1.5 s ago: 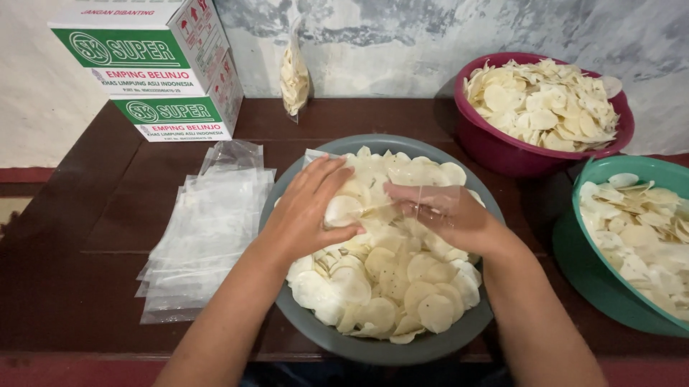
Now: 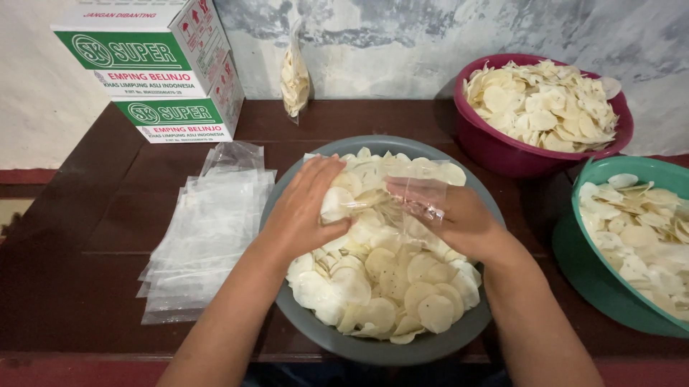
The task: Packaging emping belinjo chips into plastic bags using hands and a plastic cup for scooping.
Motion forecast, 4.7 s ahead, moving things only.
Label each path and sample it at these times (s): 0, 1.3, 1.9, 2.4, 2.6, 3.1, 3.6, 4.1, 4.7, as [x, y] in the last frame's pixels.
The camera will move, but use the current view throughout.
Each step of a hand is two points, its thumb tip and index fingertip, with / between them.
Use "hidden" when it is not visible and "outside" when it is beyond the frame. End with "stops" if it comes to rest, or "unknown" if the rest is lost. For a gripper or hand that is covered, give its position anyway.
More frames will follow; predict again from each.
clear plastic bag of chips: [371, 193] [352, 170] [334, 151] [333, 147] [334, 148] [343, 161] [359, 174] [351, 165] [345, 155]
small handful of emping chips: hidden hidden [309, 278] [322, 251] [353, 223] [431, 171] [406, 164] hidden hidden
left hand: [351, 224]/[344, 164] [334, 198]/[313, 152] [328, 185]/[291, 142] [326, 181]/[288, 141] [326, 183]/[287, 141] [329, 194]/[303, 145] [351, 213]/[324, 156] [341, 204]/[317, 154] [329, 192]/[299, 143]
right hand: [416, 207]/[392, 190] [425, 187]/[412, 186] [313, 300]/[297, 244] [321, 264]/[318, 237] [349, 231]/[348, 211] [433, 171]/[436, 151] [411, 166]/[434, 160] [434, 142]/[429, 132] [392, 210]/[405, 198]

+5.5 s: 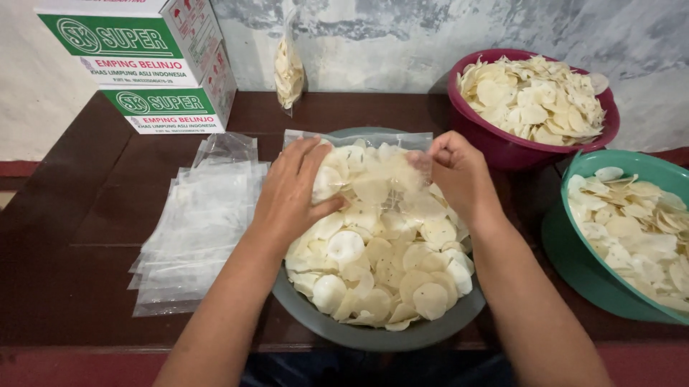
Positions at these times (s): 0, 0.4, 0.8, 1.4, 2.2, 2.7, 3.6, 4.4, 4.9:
clear plastic bag of chips: [358, 170] [359, 175] [363, 179] [366, 180] [368, 177] [371, 186] stops
left hand: [345, 204]/[327, 146] [349, 207]/[329, 147] [344, 216]/[341, 150] [357, 216]/[348, 155] [353, 206]/[343, 154] [354, 217]/[359, 166] [345, 209]/[345, 159] [347, 211]/[343, 155] [355, 220]/[347, 153]
right hand: [415, 158]/[427, 155] [403, 186]/[392, 160] [395, 188]/[390, 179] [393, 193]/[385, 185] [398, 188]/[384, 174] [401, 202]/[376, 177] [387, 198]/[395, 182] [400, 203]/[388, 197] [390, 206]/[387, 209]

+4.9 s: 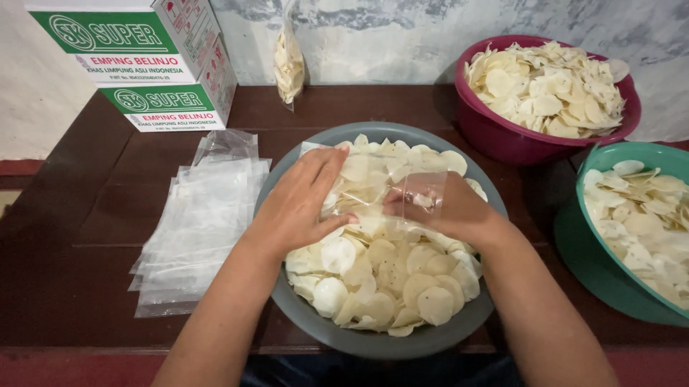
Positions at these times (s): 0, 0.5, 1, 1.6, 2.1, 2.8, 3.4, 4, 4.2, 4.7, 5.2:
clear plastic bag of chips: [368, 185] [372, 190] [369, 184] [366, 180] [370, 190] [353, 164] [344, 149] [351, 158] [356, 165] [360, 170] [366, 179]
small handful of emping chips: hidden hidden hidden hidden hidden [365, 218] [362, 220] [430, 175] [408, 183] [401, 180] [383, 192]
left hand: [357, 219]/[347, 150] [352, 216]/[355, 157] [353, 209]/[347, 157] [348, 211]/[340, 150] [357, 225]/[354, 159] [336, 192]/[323, 139] [335, 182]/[306, 130] [335, 190]/[318, 137] [340, 193]/[329, 141] [348, 202]/[337, 150] [353, 211]/[345, 153]
right hand: [393, 204]/[390, 208] [380, 214]/[381, 209] [380, 210]/[380, 203] [416, 194]/[402, 178] [385, 216]/[387, 209] [414, 174]/[406, 169] [369, 226]/[371, 209] [404, 169]/[408, 163] [398, 180]/[393, 173] [398, 183]/[389, 169] [392, 200]/[375, 168]

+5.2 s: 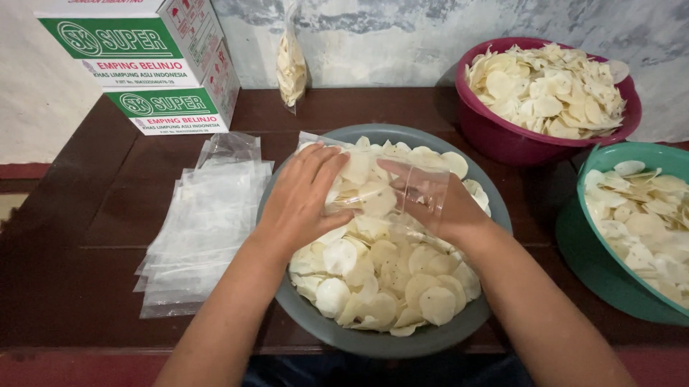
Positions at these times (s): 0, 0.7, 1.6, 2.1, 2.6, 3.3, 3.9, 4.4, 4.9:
clear plastic bag of chips: [368, 181] [372, 182] [370, 187] [368, 182] [370, 182] [376, 193] [371, 191] [338, 123] [340, 133]
left hand: [355, 212]/[348, 155] [359, 214]/[351, 159] [354, 215]/[343, 156] [350, 209]/[338, 150] [354, 211]/[341, 150] [358, 227]/[356, 169] [346, 220]/[357, 161] [346, 153]/[309, 106] [346, 171]/[308, 127]
right hand: [394, 201]/[377, 169] [393, 188]/[387, 166] [404, 198]/[394, 183] [411, 190]/[406, 185] [403, 194]/[397, 191] [384, 209]/[382, 208] [383, 204]/[373, 192] [418, 182]/[422, 179] [426, 187]/[424, 177]

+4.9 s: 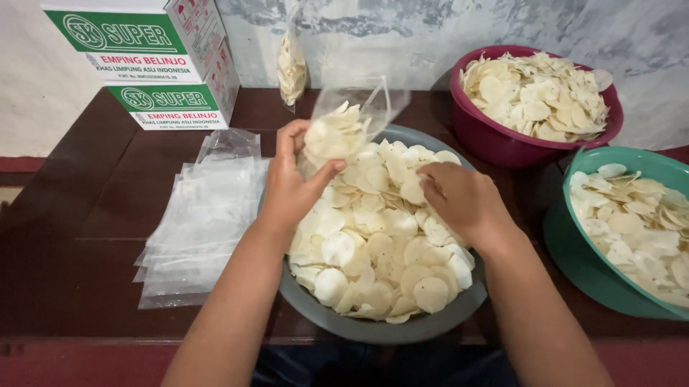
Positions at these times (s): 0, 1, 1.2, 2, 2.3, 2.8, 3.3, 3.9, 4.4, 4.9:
clear plastic bag of chips: [342, 129] [349, 138] [353, 129] [390, 125] [389, 123] [385, 121] [379, 114] [385, 116] [386, 126] [350, 106]
small handful of emping chips: [416, 187] [373, 118] [356, 110] [384, 107] [394, 100] hidden hidden hidden hidden hidden
left hand: [348, 166]/[312, 123] [320, 150]/[303, 117] [362, 179]/[312, 105] [388, 175]/[368, 101] [386, 179]/[355, 104] [381, 168]/[352, 97] [376, 166]/[341, 93] [372, 165]/[350, 96] [377, 174]/[352, 100] [349, 150]/[309, 101]
right hand: [423, 183]/[421, 174] [380, 106]/[373, 91] [363, 100]/[352, 81] [416, 106]/[409, 113] [425, 92]/[421, 94] [416, 100]/[404, 104] [412, 82]/[403, 88] [427, 76]/[413, 68] [422, 122]/[401, 107] [413, 57]/[402, 28]

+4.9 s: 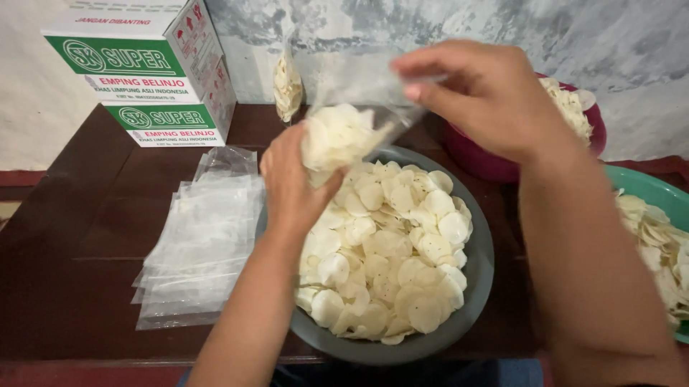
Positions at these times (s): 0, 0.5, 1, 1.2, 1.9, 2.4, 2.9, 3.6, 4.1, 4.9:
clear plastic bag of chips: [347, 134] [343, 137] [350, 140] [366, 152] [373, 161] [368, 161] [365, 156] [370, 153] [367, 159] [372, 160]
small handful of emping chips: hidden [364, 198] [415, 109] [392, 128] [378, 156] hidden hidden hidden hidden hidden
left hand: [346, 173]/[307, 127] [349, 177]/[308, 128] [348, 180]/[313, 131] [356, 190]/[333, 136] [375, 199]/[343, 129] [376, 198]/[338, 126] [371, 187]/[337, 137] [369, 187]/[333, 139] [374, 198]/[342, 140] [376, 199]/[351, 134]
right hand: [409, 93]/[398, 67] [372, 215]/[366, 194] [433, 113]/[442, 106] [407, 122]/[388, 111] [407, 164]/[400, 168] [387, 166]/[368, 170] [387, 154]/[365, 142] [399, 139]/[390, 134] [398, 173]/[394, 175] [388, 159]/[383, 175]

